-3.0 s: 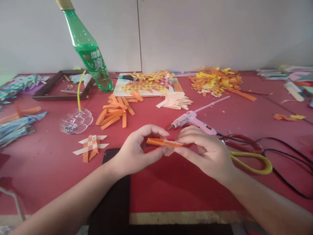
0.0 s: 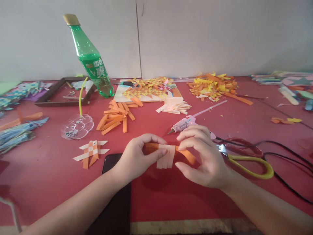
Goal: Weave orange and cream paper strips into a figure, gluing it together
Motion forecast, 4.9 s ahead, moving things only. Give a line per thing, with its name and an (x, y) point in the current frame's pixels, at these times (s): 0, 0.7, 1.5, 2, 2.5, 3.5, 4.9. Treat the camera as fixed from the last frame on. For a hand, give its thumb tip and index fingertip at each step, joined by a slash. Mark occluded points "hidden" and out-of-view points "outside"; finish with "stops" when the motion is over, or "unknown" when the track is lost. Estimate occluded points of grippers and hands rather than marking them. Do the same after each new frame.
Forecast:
orange and cream paper weave with long strips: (167, 154) (168, 142) (166, 139) (165, 139) (165, 139) (168, 147) (168, 154)
left hand: (167, 150)/(163, 143) (157, 148)/(162, 151) (153, 145)/(155, 150) (158, 144)/(160, 149) (158, 145)/(159, 151) (164, 143)/(158, 144) (169, 152)/(166, 143)
right hand: (176, 160)/(181, 151) (185, 148)/(181, 150) (184, 144)/(181, 145) (181, 148)/(177, 150) unknown

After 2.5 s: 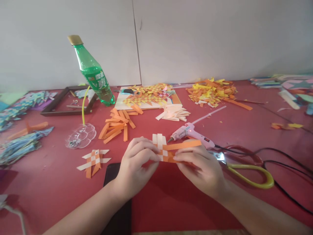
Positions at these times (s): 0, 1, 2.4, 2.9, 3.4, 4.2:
orange and cream paper weave with long strips: (164, 150) (166, 157) (167, 165) (165, 165) (168, 162) (167, 167)
left hand: (157, 156)/(158, 163) (163, 154)/(157, 154) (168, 163)/(165, 153) (166, 158)/(163, 152) (166, 160)/(167, 148) (166, 165)/(170, 156)

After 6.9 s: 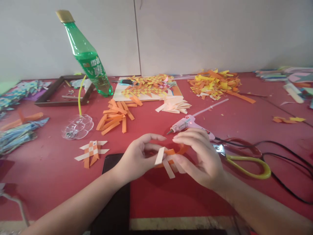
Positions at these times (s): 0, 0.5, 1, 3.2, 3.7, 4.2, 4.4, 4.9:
orange and cream paper weave with long strips: (167, 159) (168, 152) (168, 148) (162, 145) (161, 144) (159, 149) (158, 148) (170, 158)
left hand: (168, 155)/(163, 141) (160, 153)/(164, 146) (161, 155)/(171, 156) (156, 145)/(155, 143) (156, 144)/(155, 136) (155, 136)/(153, 139) (157, 141)/(159, 139) (161, 156)/(159, 153)
right hand: (176, 153)/(174, 144) (178, 151)/(177, 155) (180, 150)/(176, 156) unknown

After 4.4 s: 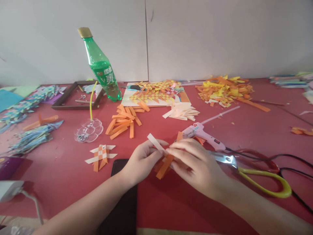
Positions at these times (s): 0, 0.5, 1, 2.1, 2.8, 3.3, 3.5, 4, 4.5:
orange and cream paper weave with long strips: (166, 157) (179, 168) (176, 163) (171, 151) (170, 151) (169, 151) (168, 152) (165, 153) (165, 153)
pink hot glue gun: (197, 131) (197, 131) (197, 131) (214, 128) (206, 135) (199, 140) (197, 142) (187, 148) (185, 147)
left hand: (166, 149)/(166, 147) (169, 165)/(167, 162) (166, 160)/(174, 156) (177, 192)/(172, 156) (179, 200)/(168, 158) (175, 190)/(165, 161) (175, 190)/(165, 160) (175, 190)/(165, 162) (174, 189)/(164, 163)
right hand: (174, 159)/(166, 150) (187, 150)/(180, 150) (201, 137)/(205, 133) (214, 138)/(212, 140) unknown

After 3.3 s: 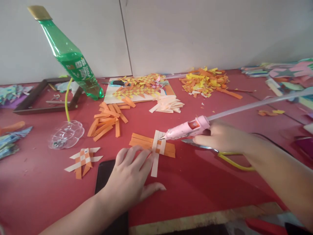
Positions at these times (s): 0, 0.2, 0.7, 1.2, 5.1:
pink hot glue gun: (184, 131) (182, 133) (172, 140) (171, 139) (194, 115)

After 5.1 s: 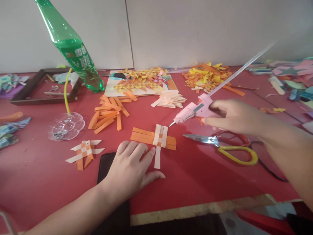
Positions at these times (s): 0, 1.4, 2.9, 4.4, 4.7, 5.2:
orange and cream paper weave with long strips: (158, 138) (155, 149) (163, 154) (163, 152) stops
pink hot glue gun: (197, 110) (191, 119) stops
left hand: (163, 174)/(153, 152) (166, 178)/(152, 157) (147, 153)/(151, 147) (139, 160)/(153, 149) (142, 161)/(154, 152) (144, 161)/(156, 151)
right hand: (203, 118)/(208, 120) (143, 140)/(139, 139) (157, 139)/(159, 136) (178, 157)/(164, 153) (180, 156)/(165, 151) (174, 154)/(159, 153)

